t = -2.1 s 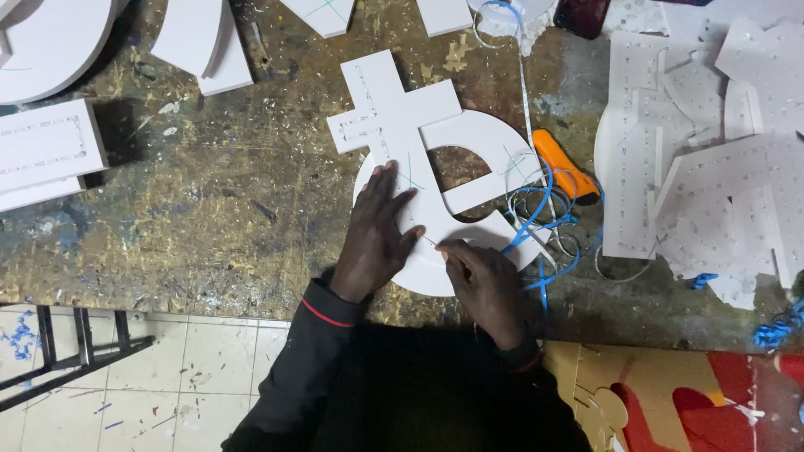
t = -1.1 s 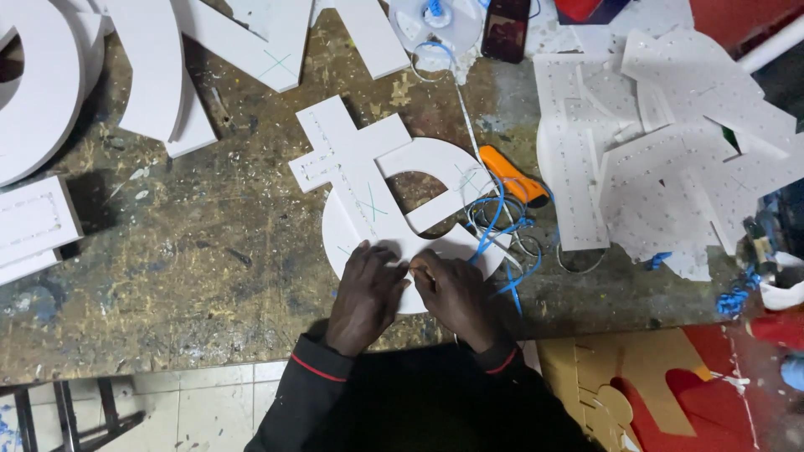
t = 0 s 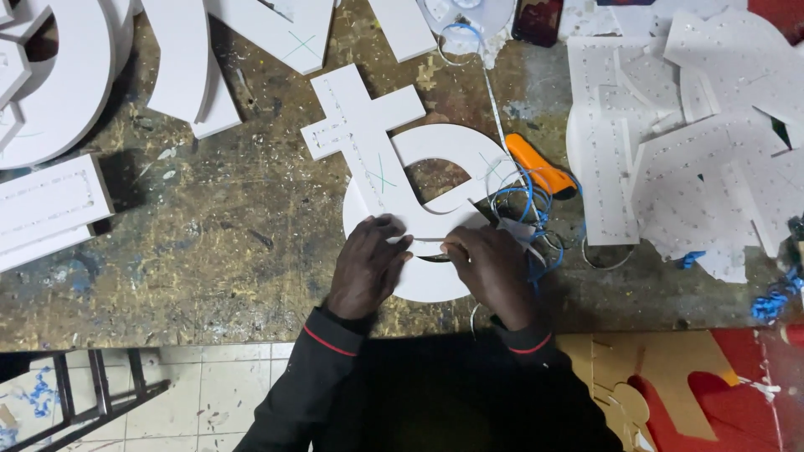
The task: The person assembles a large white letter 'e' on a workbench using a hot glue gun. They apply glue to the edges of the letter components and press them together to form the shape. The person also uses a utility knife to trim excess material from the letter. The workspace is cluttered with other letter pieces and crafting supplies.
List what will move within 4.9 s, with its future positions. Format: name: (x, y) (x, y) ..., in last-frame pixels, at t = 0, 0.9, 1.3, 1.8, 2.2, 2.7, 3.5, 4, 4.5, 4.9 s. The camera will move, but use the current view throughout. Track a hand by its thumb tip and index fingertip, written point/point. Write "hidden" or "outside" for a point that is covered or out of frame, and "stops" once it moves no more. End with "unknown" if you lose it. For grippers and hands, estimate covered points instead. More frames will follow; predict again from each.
white foam letter t: (373, 163) (374, 163) (373, 165) (371, 154) (369, 155) (367, 141) (361, 132) stops
white LED strip with blue backing: (521, 213) (519, 211) (521, 213) (521, 217) (518, 215) (506, 229) (513, 217) (521, 214) stops
left hand: (414, 252)/(413, 236) (415, 259)/(425, 242) (443, 258)/(442, 214) (384, 264)/(388, 236) (381, 264)/(383, 247) (363, 252)/(371, 232) (360, 242)/(373, 226) (362, 247)/(377, 229) (375, 251)/(385, 231) (384, 250)/(392, 231)
right hand: (447, 246)/(447, 245) (451, 237)/(456, 242) (447, 239)/(460, 245) (440, 258)/(442, 260) (435, 265)/(439, 267) (515, 240)/(520, 238) (400, 237)/(390, 229) (402, 238)/(394, 233) (404, 235)/(400, 240) (408, 234)/(400, 232)

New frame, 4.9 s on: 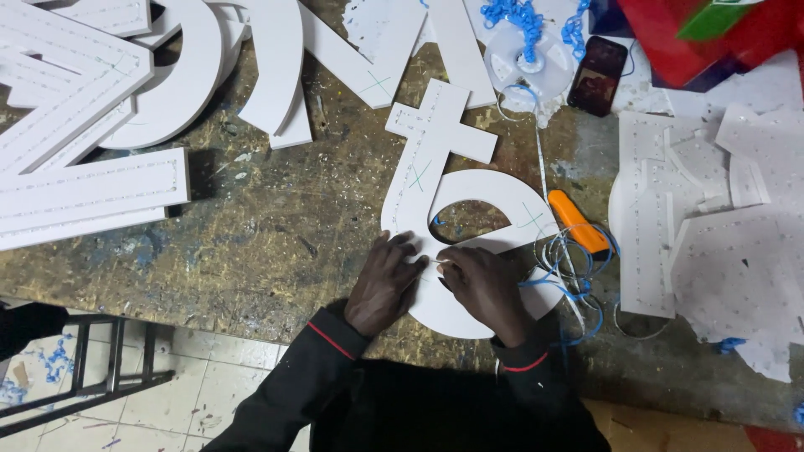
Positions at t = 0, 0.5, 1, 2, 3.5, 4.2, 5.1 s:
white foam letter t: (421, 169) (419, 169) (424, 165) (422, 171) (484, 169) stops
left hand: (420, 277)/(431, 261) (417, 276)/(429, 261) (423, 289)/(439, 264) (404, 265)/(404, 246) (454, 267)/(453, 263) (454, 270)/(462, 260) (457, 266)/(458, 251)
right hand: (446, 267)/(439, 263) (459, 273)/(462, 271) (456, 273)/(461, 269) (472, 278)/(465, 270) (470, 270)/(465, 269) (465, 257)/(460, 250) (465, 256)/(466, 244)

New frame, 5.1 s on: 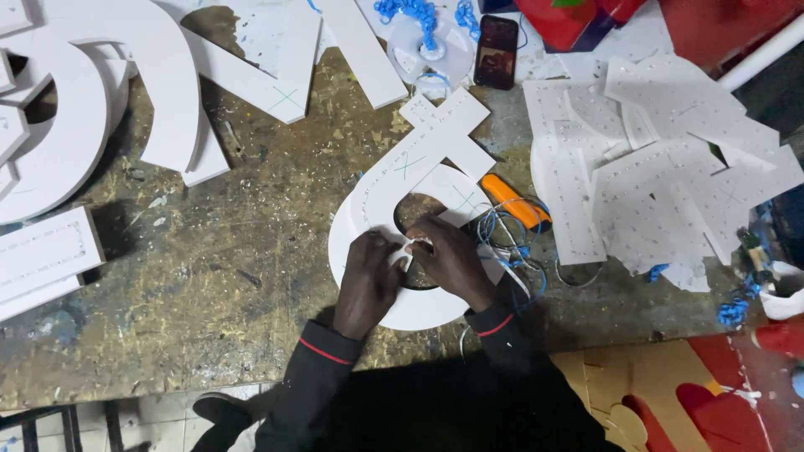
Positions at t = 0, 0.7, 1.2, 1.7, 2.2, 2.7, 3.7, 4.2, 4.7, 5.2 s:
white foam letter t: (410, 159) (414, 161) (413, 166) (385, 136) (358, 108) (454, 164) (372, 151) (444, 243) (445, 237) (443, 236)
white LED strip with blue backing: (502, 239) (503, 243) (505, 246) (465, 242) (499, 244) (469, 271) (505, 218) (468, 257) (501, 247) (499, 246)
left hand: (402, 262)/(400, 247) (406, 263)/(375, 220) (395, 256)/(331, 220) (337, 246)/(277, 191) (304, 246)/(254, 179) (316, 257)/(278, 165) (233, 189)/(210, 160) (363, 208)/(361, 179) (364, 222)/(372, 217) (360, 221)/(362, 218)
right hand: (409, 250)/(407, 239) (409, 252)/(404, 240) (408, 254)/(403, 243) (451, 247)/(445, 239) (546, 253)/(534, 227) (402, 314)/(412, 238) (614, 237)/(598, 218) (463, 236)/(451, 228) (371, 234)/(367, 225) (373, 226)/(361, 216)

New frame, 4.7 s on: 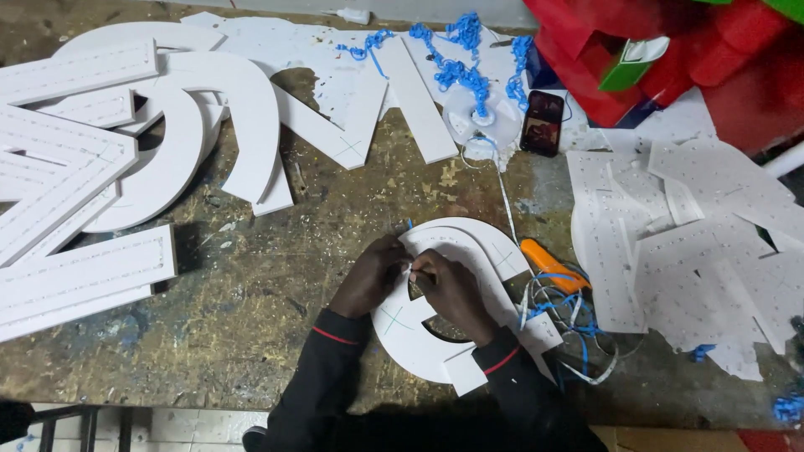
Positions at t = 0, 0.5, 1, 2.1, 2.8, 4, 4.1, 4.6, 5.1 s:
white LED strip with blue backing: (543, 305) (541, 303) (542, 304) (541, 298) (536, 293) (538, 298) (538, 296) stops
left hand: (412, 265)/(420, 261) (407, 264)/(410, 261) (408, 265)/(407, 262) (402, 265)/(406, 261) (406, 257)/(410, 252) (413, 259)/(408, 244) stops
right hand: (415, 277)/(411, 268) (418, 270)/(409, 259) (421, 256)/(415, 251) (421, 253)/(418, 250) (416, 255)/(414, 251) (417, 254)/(413, 241) (417, 254)/(415, 239) (420, 249)/(424, 245) (420, 253)/(424, 252)

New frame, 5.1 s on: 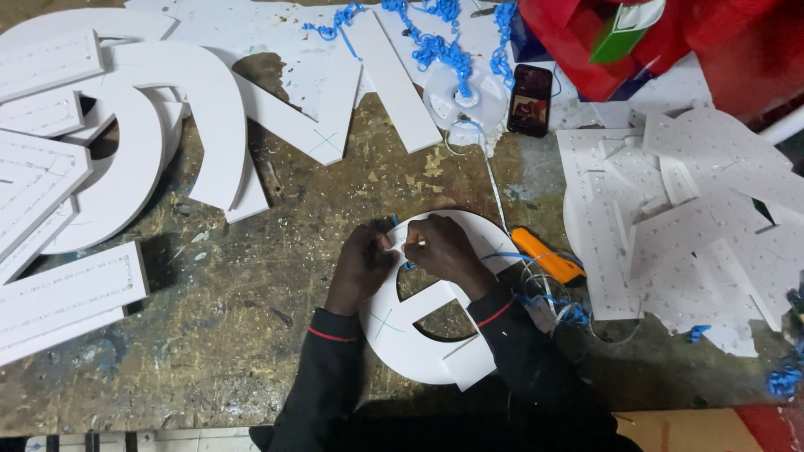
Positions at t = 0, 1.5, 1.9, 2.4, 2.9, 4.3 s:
white foam letter t: (467, 295) (476, 304) (482, 306) (479, 299) (478, 291) (431, 264)
white LED strip with blue backing: (534, 282) (541, 291) (543, 290) (544, 291) (548, 303) (544, 292)
left hand: (400, 247)/(392, 241) (416, 276)/(415, 248) (427, 282)/(434, 253) (430, 283)/(441, 252) (432, 280)/(440, 253) (393, 264)/(387, 236)
right hand: (406, 249)/(410, 248) (439, 250)/(430, 238) (449, 257)/(443, 251) (451, 262)/(440, 256) (461, 280)/(449, 268) (665, 303)/(678, 294)

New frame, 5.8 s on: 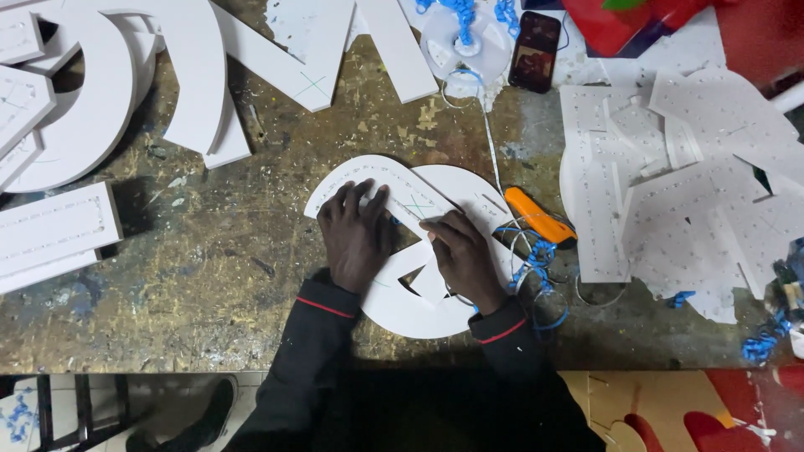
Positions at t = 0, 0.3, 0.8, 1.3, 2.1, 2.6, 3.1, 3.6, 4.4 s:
white foam letter t: (421, 211) (420, 209) (421, 210) (424, 211) (424, 214) (429, 213) (434, 215) (417, 221) (399, 222)
left hand: (387, 216)/(388, 190) (388, 215)/(387, 191) (405, 249)/(412, 208) (410, 238)/(412, 207) (423, 247)/(424, 219) (428, 255)/(432, 225) (432, 257)/(465, 222) (437, 253)/(424, 211) (428, 262)/(436, 234)
right hand: (433, 234)/(416, 226) (433, 235)/(416, 229) (431, 235)/(416, 228) (436, 236)/(420, 230) (446, 247)/(437, 239) (455, 251)/(442, 245) (456, 254)/(442, 245) (454, 233)/(448, 227) (447, 237)/(442, 237)

